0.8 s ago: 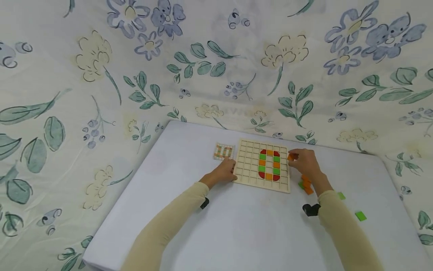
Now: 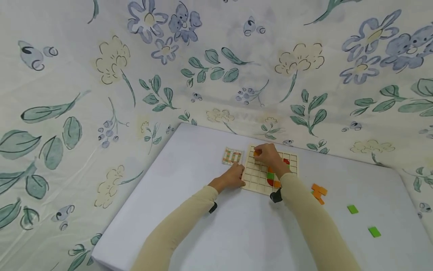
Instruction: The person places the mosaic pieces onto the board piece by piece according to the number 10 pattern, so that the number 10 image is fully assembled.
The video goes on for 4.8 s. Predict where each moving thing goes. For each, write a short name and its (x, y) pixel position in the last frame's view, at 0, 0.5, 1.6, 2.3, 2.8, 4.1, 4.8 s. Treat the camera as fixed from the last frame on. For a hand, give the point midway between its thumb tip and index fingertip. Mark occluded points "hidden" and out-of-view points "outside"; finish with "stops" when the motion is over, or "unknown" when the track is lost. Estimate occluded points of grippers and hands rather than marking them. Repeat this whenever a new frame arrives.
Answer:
green square tile: (353, 209) (353, 209) (353, 209) (353, 209) hidden (342, 193) (287, 160)
right hand: (243, 153) (240, 153) (254, 148) (329, 188) (336, 204) (323, 191) (271, 159)

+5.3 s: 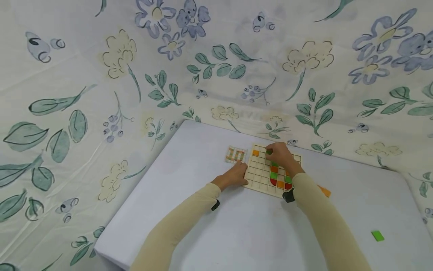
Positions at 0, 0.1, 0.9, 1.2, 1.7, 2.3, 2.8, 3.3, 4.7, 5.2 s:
green square tile: (378, 236) (378, 236) (378, 236) (378, 236) (378, 236) (380, 234) (381, 232) (370, 225) (334, 203) (334, 203)
orange square tile: (327, 193) (327, 193) (327, 193) (327, 193) (327, 193) (327, 193) (327, 193) (327, 193) (327, 191) (327, 182)
right hand: (253, 152) (251, 152) (248, 154) (249, 157) (275, 154) (349, 205) (360, 226) (352, 221) (314, 190) (311, 180)

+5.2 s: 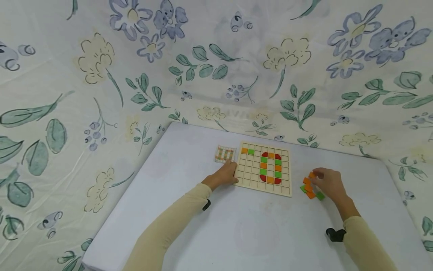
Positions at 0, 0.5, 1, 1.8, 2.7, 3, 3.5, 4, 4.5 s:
orange square tile: (313, 175) (275, 158) (251, 157) stops
right hand: (298, 175) (263, 159) (238, 157) (239, 157) (274, 164) (299, 178) (309, 192) stops

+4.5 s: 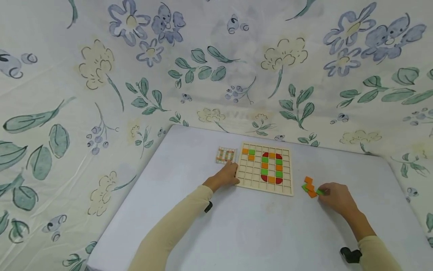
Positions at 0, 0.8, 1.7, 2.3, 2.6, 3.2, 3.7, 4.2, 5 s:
green square tile: (320, 192) (300, 172) (256, 164) (253, 163) stops
right hand: (307, 193) (287, 173) (244, 164) (240, 164) (239, 164) (244, 162) (279, 164) (293, 176) (294, 176)

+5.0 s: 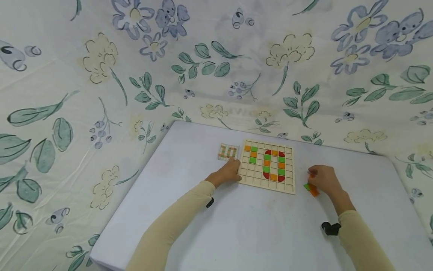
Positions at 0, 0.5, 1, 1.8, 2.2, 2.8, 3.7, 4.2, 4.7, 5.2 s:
orange square tile: (312, 175) (311, 175) (275, 159) (254, 162) (253, 163) stops
orange square tile: (313, 187) (313, 187) (313, 187) (313, 187) (313, 187) (313, 187) (313, 187) (315, 186) (315, 186) (293, 176)
right hand: (297, 175) (295, 174) (260, 162) (237, 164) (237, 164) (243, 164) (306, 180) (302, 185) (301, 185) (279, 176)

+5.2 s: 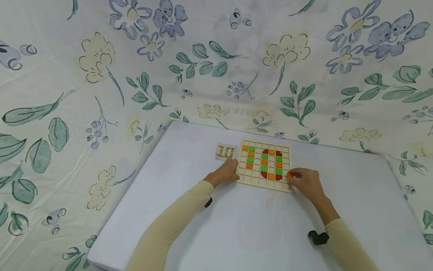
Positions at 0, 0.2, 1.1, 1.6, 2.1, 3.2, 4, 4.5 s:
orange square tile: (290, 175) (276, 174) (256, 172) stops
green square tile: (305, 185) (305, 185) (305, 185) (305, 185) (305, 185) (306, 183) (293, 174) (262, 168)
right hand: (276, 175) (262, 172) (242, 173) (241, 174) (241, 175) (292, 181) (277, 173) (245, 168)

